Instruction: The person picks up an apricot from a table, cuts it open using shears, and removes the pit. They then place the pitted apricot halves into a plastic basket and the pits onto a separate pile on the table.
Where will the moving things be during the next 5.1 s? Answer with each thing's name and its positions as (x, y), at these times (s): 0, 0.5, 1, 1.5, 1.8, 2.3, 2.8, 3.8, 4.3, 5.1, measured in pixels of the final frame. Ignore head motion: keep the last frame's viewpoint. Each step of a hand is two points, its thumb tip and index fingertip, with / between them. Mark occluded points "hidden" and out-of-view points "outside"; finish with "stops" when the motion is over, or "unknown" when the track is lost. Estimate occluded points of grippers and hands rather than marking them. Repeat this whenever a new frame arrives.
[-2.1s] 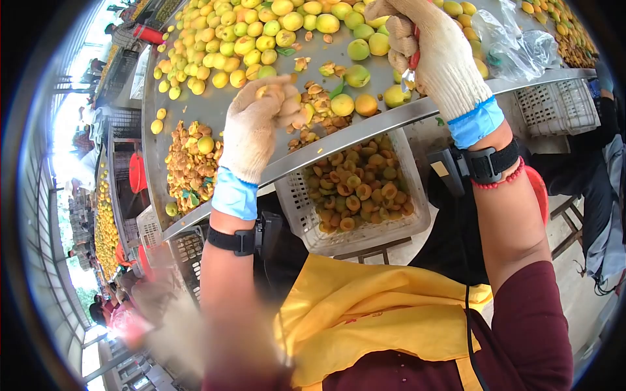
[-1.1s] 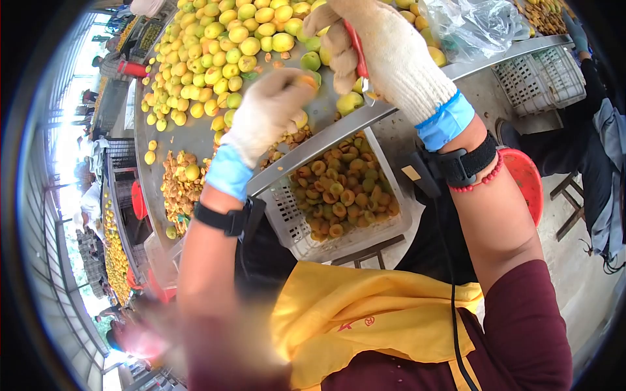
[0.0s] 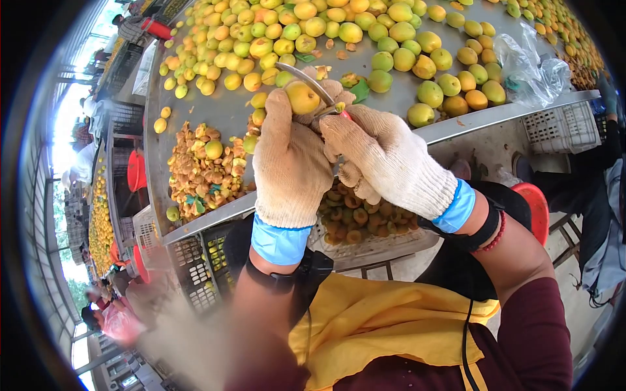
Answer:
red-handled curved pitting knife: (335, 106) (347, 98) (327, 91) (324, 124) (335, 117) (331, 127) (318, 115) (303, 143) (266, 174) (245, 166)
yellow-orange apricot: (301, 97) (309, 107) (301, 111) (283, 99) (303, 102) (295, 104) (285, 112) (264, 122) (248, 161) (241, 183)
left hand: (267, 95)/(311, 76) (284, 103)/(321, 80) (280, 108)/(302, 90) (248, 103)/(296, 74) (263, 107)/(316, 77) (264, 113)/(316, 81) (285, 113)/(292, 88) (256, 117)/(288, 108) (215, 144)/(241, 125) (208, 181)/(259, 152)
right hand: (329, 126)/(326, 135) (333, 117)/(327, 122) (330, 102)/(328, 152) (313, 137)/(318, 166) (319, 138)/(315, 162) (320, 145)/(320, 163) (308, 138)/(324, 168) (294, 162)/(315, 179) (270, 205)/(291, 211) (236, 194)/(243, 181)

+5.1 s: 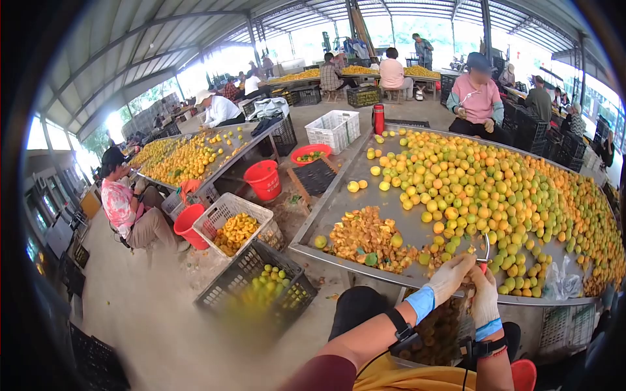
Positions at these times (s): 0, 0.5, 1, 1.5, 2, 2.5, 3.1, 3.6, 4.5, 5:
red-handled curved pitting knife: (484, 261) (478, 248) (481, 250) (490, 250) (492, 255) (500, 254) (501, 257) (542, 265) (550, 266) (547, 264)
yellow-orange apricot: (469, 266) (466, 257) (471, 254) (477, 259) (483, 257) (489, 257) (485, 257) (492, 313) hidden hidden
pair of green apricots: hidden hidden hidden hidden (498, 263) (498, 263) (498, 263) (498, 263) (506, 248) (512, 237)
left hand: (472, 256)/(476, 261) (464, 260)/(467, 250) (470, 263)/(474, 250) (478, 262)/(480, 251) (483, 263)/(485, 255) (487, 261)/(491, 252) (487, 257)/(486, 258) (488, 274)/(484, 275) (505, 253)/(505, 240) (508, 227)/(511, 234)
right hand: (476, 266)/(470, 266) (474, 252)/(467, 258) (475, 254)/(472, 257) (487, 251)/(481, 254) (490, 257)/(481, 265) (496, 256)/(487, 268) (499, 256)/(489, 270) (548, 252)/(534, 257) (559, 255)/(546, 255) (555, 253)/(542, 253)

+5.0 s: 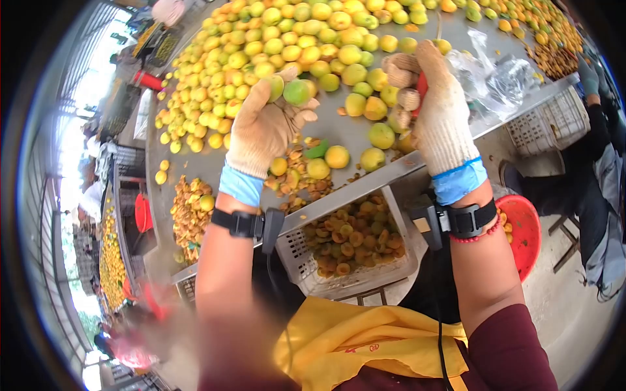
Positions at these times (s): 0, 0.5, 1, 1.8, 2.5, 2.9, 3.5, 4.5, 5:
red-handled curved pitting knife: (424, 76) (382, 112) (451, 87) (448, 81) (475, 82) (447, 83) (425, 103) (429, 75) (424, 76)
pair of green apricots: (287, 90) (150, 311) hidden hidden hidden hidden hidden hidden hidden
green apricot: hidden hidden hidden (369, 52) (354, 52) (172, 282) hidden hidden hidden
left hand: (260, 85)/(298, 75) (139, 315)/(143, 301) (205, 189)/(204, 169) (366, 45)/(366, 40) (352, 55)/(346, 50) (168, 287)/(171, 274) (187, 210)/(177, 191) (332, 88)/(325, 75) (352, 53)/(350, 50)
right hand: (427, 45)/(393, 62) (370, 86)/(352, 106) (456, 55)/(424, 66) (456, 48)/(423, 60) (485, 53)/(456, 56) (444, 56)/(413, 62) (427, 65)/(398, 82) (433, 42)/(402, 58) (430, 46)/(399, 60)

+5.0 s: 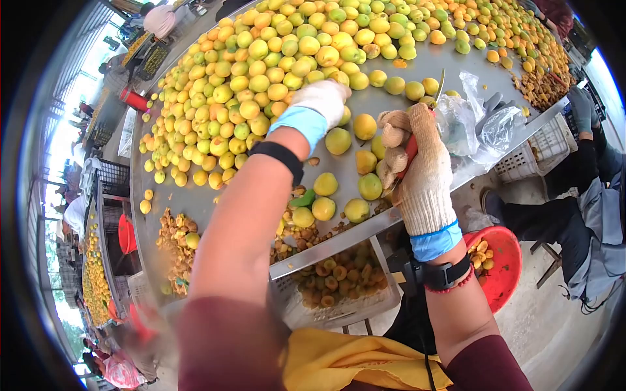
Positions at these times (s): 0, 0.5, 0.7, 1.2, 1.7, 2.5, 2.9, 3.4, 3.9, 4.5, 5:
red-handled curved pitting knife: (414, 140) (420, 139) (421, 141) (393, 142) (380, 156) (384, 124) (366, 133) (383, 121) (354, 135) (337, 186) (404, 133)
green apricot: hidden hidden (323, 137) (251, 162) hidden hidden hidden hidden hidden hidden hidden
handful of three green apricots: hidden hidden hidden hidden hidden (245, 182) (232, 141) (235, 156) (160, 254) hidden hidden
left hand: (339, 97)/(338, 91) (322, 146)/(330, 124) (320, 143)/(319, 123) (220, 157)/(261, 127) (159, 330)/(157, 323) (255, 192)/(243, 176) (241, 141)/(232, 129) (240, 139)/(240, 130) (138, 259)/(155, 229) (170, 362)/(160, 355) (211, 205)/(213, 189)
right hand: (423, 107)/(390, 121) (429, 104)/(397, 117) (430, 104)/(401, 117) (400, 107)/(368, 122) (384, 116)/(357, 131) (365, 124)/(347, 138) (349, 133)/(334, 148) (366, 118)/(344, 132) (340, 133)/(323, 146) (326, 164)/(317, 172) (386, 123)/(364, 132)

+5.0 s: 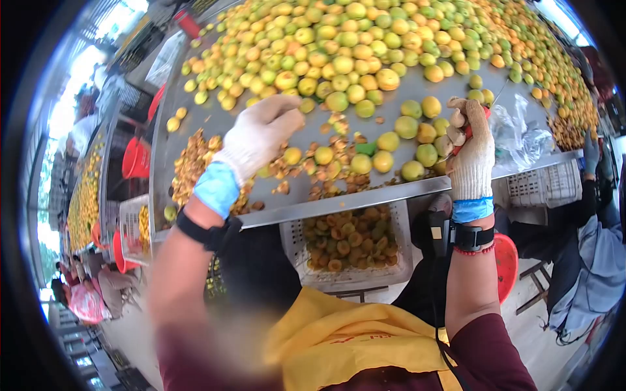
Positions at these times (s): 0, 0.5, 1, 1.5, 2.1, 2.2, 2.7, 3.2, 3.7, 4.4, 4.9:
red-handled curved pitting knife: (484, 113) (504, 109) (507, 111) (508, 112) (510, 119) (509, 120) (465, 116) (551, 170) (536, 122) (471, 80) (515, 51)
handful of green apricots: hidden (370, 93) (405, 105) (377, 109) hidden hidden hidden hidden hidden hidden hidden
left hand: (294, 116)/(294, 106) (382, 117)/(381, 97) (421, 102)/(413, 87) (385, 115)/(377, 97) (144, 251)/(141, 244) (158, 226)/(154, 214) (442, 137)/(441, 133) (532, 210)/(534, 190) (385, 162)/(390, 153) (316, 166)/(325, 154) (299, 149)/(301, 142)
right hand: (474, 102)/(455, 103) (497, 98)/(479, 96) (499, 100)/(483, 98) (500, 101)/(481, 99) (499, 104)/(482, 104) (496, 108)/(479, 107) (451, 122)/(441, 126) (559, 198)/(541, 210) (527, 114)/(522, 113) (471, 88)/(472, 89) (504, 52)/(508, 56)

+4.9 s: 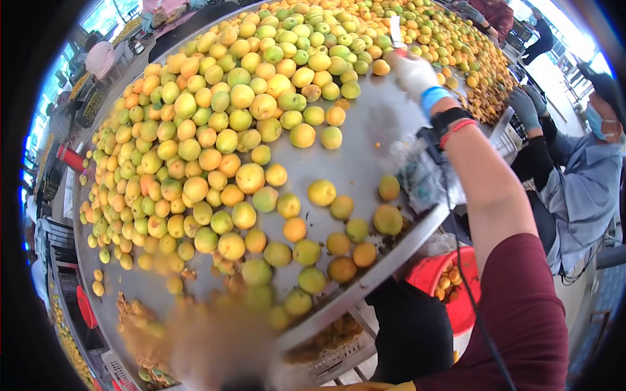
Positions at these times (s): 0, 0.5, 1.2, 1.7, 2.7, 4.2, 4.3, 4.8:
red-handled curved pitting knife: (398, 47) (381, 51) (266, 109) (295, 78) hidden (263, 380) outside hidden
heap of yellow and green apricots: (367, 49) (355, 56) (273, 156) (273, 177) (255, 149) hidden hidden hidden
large yellow apricot: hidden hidden hidden (226, 196) (226, 196) (197, 384) outside outside
left hand: (194, 347)/(195, 322) (158, 308)/(156, 290) outside/(189, 366) outside/(193, 373) (183, 365)/(192, 339) outside/(168, 366) outside outside
right hand: (386, 56)/(391, 57) (370, 41)/(369, 48) (260, 114)/(266, 111) (290, 100)/(289, 100) (252, 113)/(257, 104) outside/(260, 386) outside unknown

